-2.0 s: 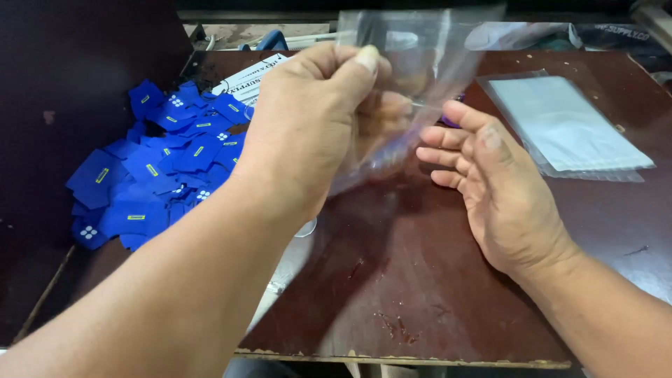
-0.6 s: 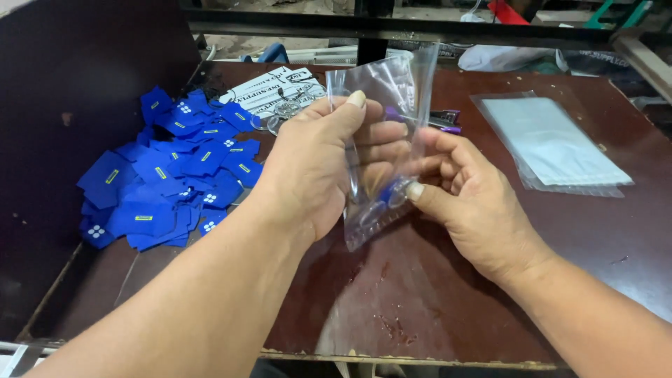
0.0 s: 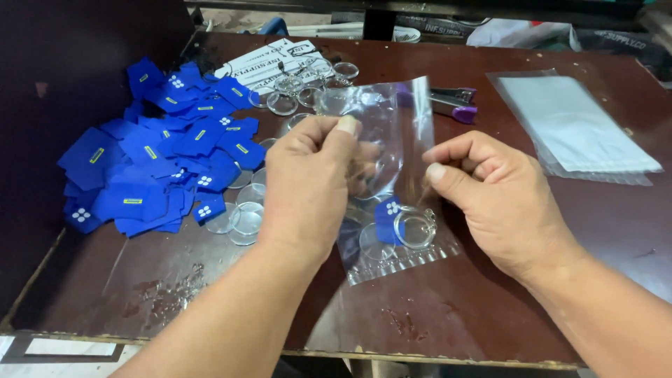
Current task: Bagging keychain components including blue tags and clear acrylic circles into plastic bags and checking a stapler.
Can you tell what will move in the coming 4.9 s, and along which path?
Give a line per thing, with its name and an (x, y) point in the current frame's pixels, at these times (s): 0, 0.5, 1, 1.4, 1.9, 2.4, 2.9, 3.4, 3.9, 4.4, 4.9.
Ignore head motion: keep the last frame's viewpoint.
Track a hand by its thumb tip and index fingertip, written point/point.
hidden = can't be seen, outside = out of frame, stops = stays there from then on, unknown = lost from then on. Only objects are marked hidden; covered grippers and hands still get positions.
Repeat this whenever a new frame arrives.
clear plastic bag with keychain parts: (391, 181) (391, 187) (394, 182) (396, 192) (389, 206) (402, 189) (396, 196) stops
left hand: (350, 121)/(360, 135) (354, 142)/(365, 138) (359, 142)/(369, 132) (371, 148)/(372, 149) (361, 155)/(366, 127) (367, 138)/(373, 149) (357, 126)/(337, 78) (315, 116)/(323, 94) (254, 116)/(269, 99) (214, 106)/(211, 85) (276, 221)/(231, 203)
right hand: (431, 172)/(424, 164) (427, 165)/(419, 156) (426, 171)/(422, 143) (392, 122)/(385, 88) (300, 72)/(281, 41) (419, 147)/(428, 112) (418, 159)/(410, 149) stops

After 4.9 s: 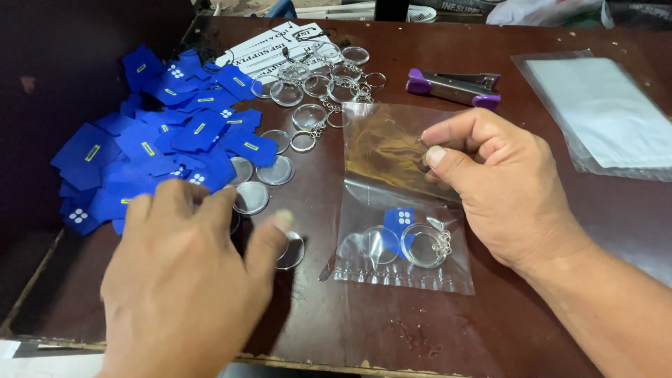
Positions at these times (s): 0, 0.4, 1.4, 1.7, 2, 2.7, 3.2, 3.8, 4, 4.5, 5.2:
clear plastic bag with keychain parts: (404, 197) (404, 200) (404, 200) (404, 200) (405, 201) (410, 195) (431, 179) (431, 189) (431, 195) (433, 188) (429, 196)
large blue tag with yellow label: (200, 130) (200, 130) (205, 127) (204, 127) (185, 125) (374, 175) (409, 148) (417, 165) (424, 169) (448, 155) (452, 147)
left hand: (278, 223)/(231, 203) (290, 215)/(264, 217) (211, 133)/(189, 135) (209, 134)/(187, 137) (190, 131)/(179, 131) (372, 169)/(364, 187) (401, 147)/(402, 158) (406, 164)/(405, 173) (413, 169)/(414, 168) (390, 171)/(365, 85) (386, 144)/(394, 152)
right hand: (432, 155)/(424, 146) (432, 157)/(423, 147) (429, 157)/(422, 147) (431, 157)/(423, 148) (431, 157)/(424, 147) (438, 148)/(432, 137) (455, 137)/(460, 122) (437, 162)/(435, 128) (433, 163)/(435, 162) (456, 140)/(456, 147) (467, 135)/(463, 143)

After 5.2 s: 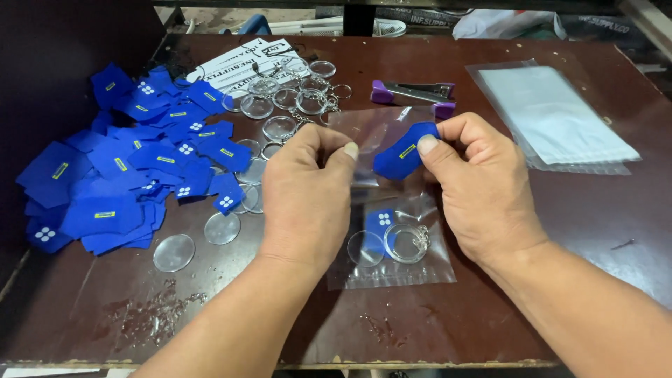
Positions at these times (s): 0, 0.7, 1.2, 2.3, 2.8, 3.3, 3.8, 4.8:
large blue tag with yellow label: (406, 151) (419, 140) (426, 135) (411, 90) (414, 90) (410, 94) (406, 96) (416, 107)
right hand: (421, 140)/(418, 147) (437, 132)/(436, 132) (444, 129)/(447, 129) (427, 84)/(431, 88) (431, 83)/(435, 88) (422, 99)/(424, 86) (418, 105)/(420, 88) (426, 112)/(427, 102)

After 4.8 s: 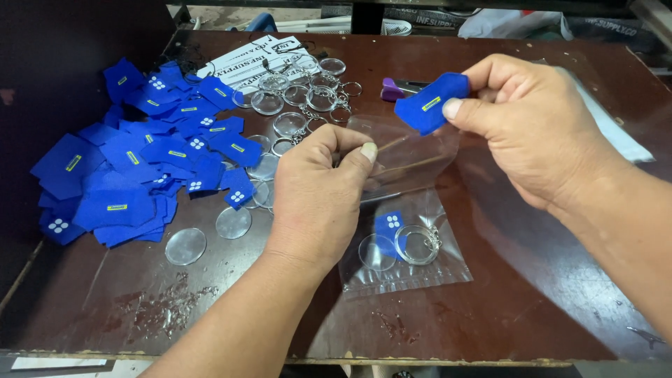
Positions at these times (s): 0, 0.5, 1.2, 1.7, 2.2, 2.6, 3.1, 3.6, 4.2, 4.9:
large blue tag with yellow label: (432, 103) (424, 109) (420, 108) (425, 102) (417, 123) (432, 109) (419, 122) (436, 98) (416, 113) (429, 99)
left hand: (368, 151)/(376, 156) (367, 150)/(375, 154) (370, 153)/(377, 160) (371, 155)/(379, 164) (371, 153)/(378, 163) (372, 155)/(379, 165) (374, 156)/(380, 164) (378, 161)/(377, 165) (367, 150)/(374, 162) (375, 156)/(378, 163)
right hand: (442, 108)/(443, 98) (433, 109)/(434, 102) (434, 117)/(438, 115) (438, 111)/(442, 107) (436, 127)/(437, 128) (451, 113)/(449, 116) (441, 124)/(438, 123) (457, 105)/(464, 106) (438, 113)/(441, 120) (451, 104)/(449, 106)

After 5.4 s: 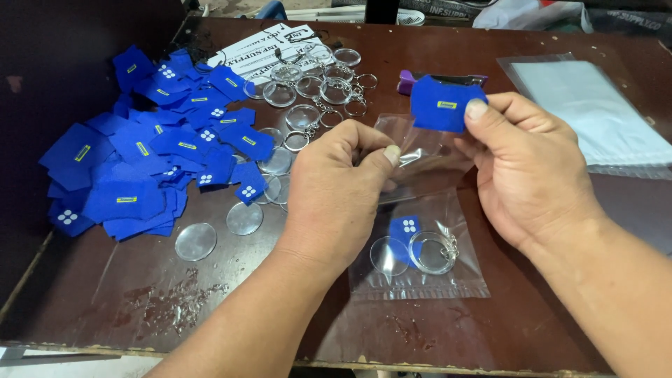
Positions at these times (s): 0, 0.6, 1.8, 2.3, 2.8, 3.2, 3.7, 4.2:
large blue tag with yellow label: (447, 104) (431, 127) (463, 90) (440, 113) (448, 101) (433, 123) (449, 111) (449, 103)
right hand: (469, 106)/(465, 109) (448, 122)/(445, 127) (484, 95)/(486, 101) (462, 114)/(462, 117) (475, 106)/(476, 113) (459, 123)/(458, 129) (472, 114)/(471, 121) (473, 114)/(474, 116)

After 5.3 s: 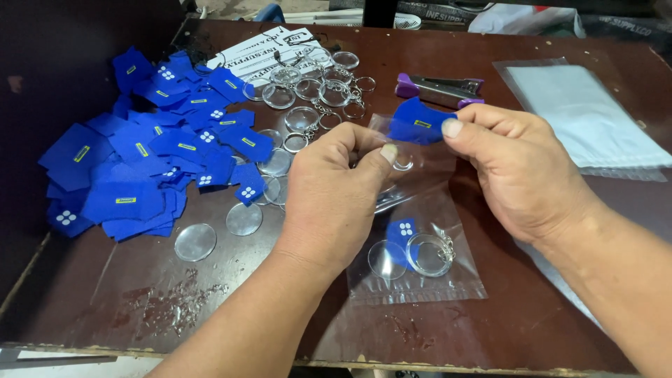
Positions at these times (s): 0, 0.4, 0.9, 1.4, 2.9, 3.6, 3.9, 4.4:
clear plastic bag with keychain parts: (416, 208) (414, 206) (415, 206) (413, 206) (443, 156) (447, 115) (437, 83) (441, 124)
large blue tag with yellow label: (421, 122) (425, 120) (423, 113) (410, 113) (444, 104) (433, 131) (416, 98) (413, 136)
left hand: (390, 151)/(392, 161) (387, 153)/(392, 162) (387, 147)/(393, 150) (383, 146)/(386, 151) (397, 140)/(346, 80) (423, 158)/(407, 137) (404, 120)/(416, 115) (396, 108)/(399, 139)
right hand: (445, 127)/(438, 142) (453, 115)/(434, 121) (456, 109)/(447, 93) (434, 140)/(418, 132) (471, 86)/(456, 64) (492, 58)/(481, 6) outside (473, 143)/(450, 133)

